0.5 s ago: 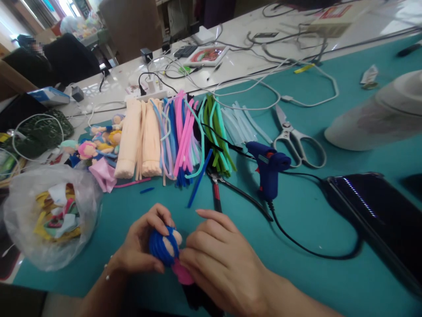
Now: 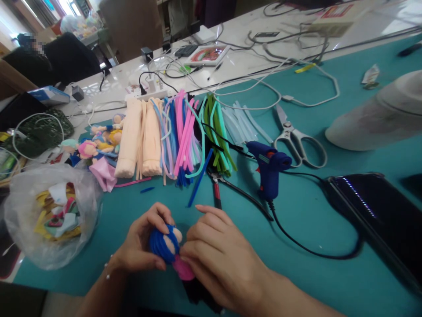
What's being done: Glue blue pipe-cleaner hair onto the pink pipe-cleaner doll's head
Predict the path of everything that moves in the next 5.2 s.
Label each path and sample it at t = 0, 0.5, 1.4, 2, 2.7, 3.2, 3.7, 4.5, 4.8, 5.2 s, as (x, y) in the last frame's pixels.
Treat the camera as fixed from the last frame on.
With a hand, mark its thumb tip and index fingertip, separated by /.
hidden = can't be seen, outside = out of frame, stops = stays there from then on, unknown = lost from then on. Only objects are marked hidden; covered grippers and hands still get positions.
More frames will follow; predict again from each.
pink pipe-cleaner doll with blue hair: (181, 266) (173, 264) outside (160, 260) (156, 242) (166, 251) (148, 242) (166, 235) (171, 249) (171, 249)
short blue pipe-cleaner piece: (174, 240) (179, 234) hidden hidden (183, 195) (183, 195) (183, 195) (183, 195) (183, 195) hidden
short blue pipe-cleaner piece: (147, 189) (147, 189) (147, 189) (161, 195) (166, 228) (166, 227) (174, 201) (168, 200) (168, 200) hidden
red and black cutting pliers: (226, 191) (226, 191) (226, 191) (226, 191) (226, 191) (226, 191) (226, 191) (226, 191) (226, 191) (239, 220)
left hand: (161, 273)/(165, 233) (155, 265)/(162, 221) outside/(163, 279) (150, 260)/(145, 226) (167, 251)/(159, 228) (159, 240)/(156, 218) (138, 215)/(139, 196) (161, 206)/(160, 197) (165, 202)/(167, 206) (182, 194)/(182, 197)
right hand: (189, 245)/(182, 258) (191, 237)/(190, 249) (164, 197)/(163, 199) (165, 195)/(167, 203) (175, 230)/(172, 246) (174, 233)/(169, 241) (188, 205)/(185, 210) (223, 215)/(229, 195) (222, 218)/(226, 187) (235, 230)/(227, 199)

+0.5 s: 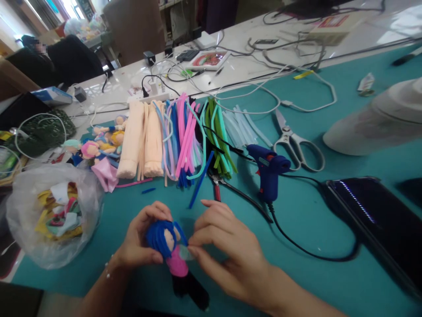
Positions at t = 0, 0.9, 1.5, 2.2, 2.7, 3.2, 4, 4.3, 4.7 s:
pink pipe-cleaner doll with blue hair: (176, 262) outside (164, 258) (160, 241) (169, 249) (151, 241) (168, 235) (173, 249) (173, 249)
short blue pipe-cleaner piece: (181, 234) hidden hidden (184, 196) (184, 196) (184, 196) (184, 196) (184, 196) hidden
short blue pipe-cleaner piece: (148, 190) (148, 190) (163, 195) (168, 228) (169, 227) (176, 202) (169, 201) (169, 201) hidden
red and black cutting pliers: (227, 192) (227, 192) (227, 192) (227, 192) (227, 192) (227, 192) (227, 192) (227, 192) (240, 221)
left hand: (158, 264)/(164, 221) outside/(166, 278) (153, 259)/(147, 226) (169, 251)/(162, 228) (161, 240)/(159, 218) (141, 215)/(141, 196) (163, 207)/(161, 198) (166, 203)/(168, 206) (183, 195)/(183, 198)
right hand: (193, 237)/(192, 249) (165, 198)/(164, 200) (167, 196)/(169, 204) (177, 230)/(174, 246) (176, 233)/(171, 241) (189, 206)/(186, 211) (223, 216)/(229, 197) (222, 220)/(227, 189) (236, 232)/(228, 201)

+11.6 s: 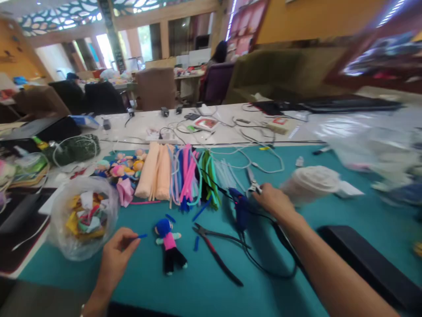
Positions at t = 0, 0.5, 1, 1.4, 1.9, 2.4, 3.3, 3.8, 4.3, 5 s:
short blue pipe-cleaner snippet: (141, 236) (125, 233) (125, 234) (148, 258) (136, 242) (135, 241) (128, 236) (128, 239) (129, 236) (135, 247)
white-handled scissors: (255, 186) (255, 185) (236, 209) (208, 244) (186, 251) (157, 249) (149, 247) (149, 247) (150, 246) (152, 250)
clear plastic bag of scraps: (84, 217) (84, 217) (84, 217) (106, 242) (109, 236) stops
left hand: (141, 240)/(136, 237) (121, 237)/(121, 236) (120, 236)/(121, 238) (142, 259)/(141, 264) (138, 242)/(137, 248) (139, 240)/(139, 247) (136, 237)/(134, 246) stops
right hand: (248, 189)/(251, 183) (255, 185)/(262, 185) unknown

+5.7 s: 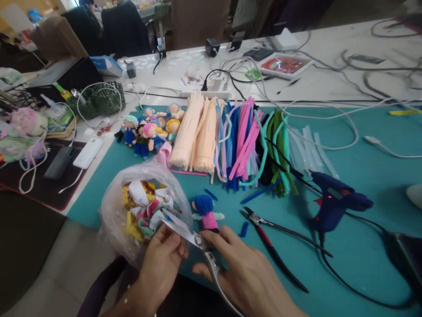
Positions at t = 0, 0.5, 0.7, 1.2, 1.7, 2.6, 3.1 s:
short blue pipe-cleaner snippet: (169, 219) (169, 224) (170, 225) (165, 218) (168, 224) (167, 226) (169, 228)
left hand: (180, 230)/(175, 231) (181, 231)/(175, 234) (179, 229)/(173, 233) (176, 228)/(172, 232) (177, 229)/(173, 232) (172, 225)/(171, 233) (173, 229)/(172, 235)
right hand: (197, 262)/(198, 236) (199, 259)/(197, 237) (198, 255)/(197, 237) (199, 261)/(197, 239) (199, 254)/(197, 242) (191, 265)/(194, 243) (195, 262)/(193, 245)

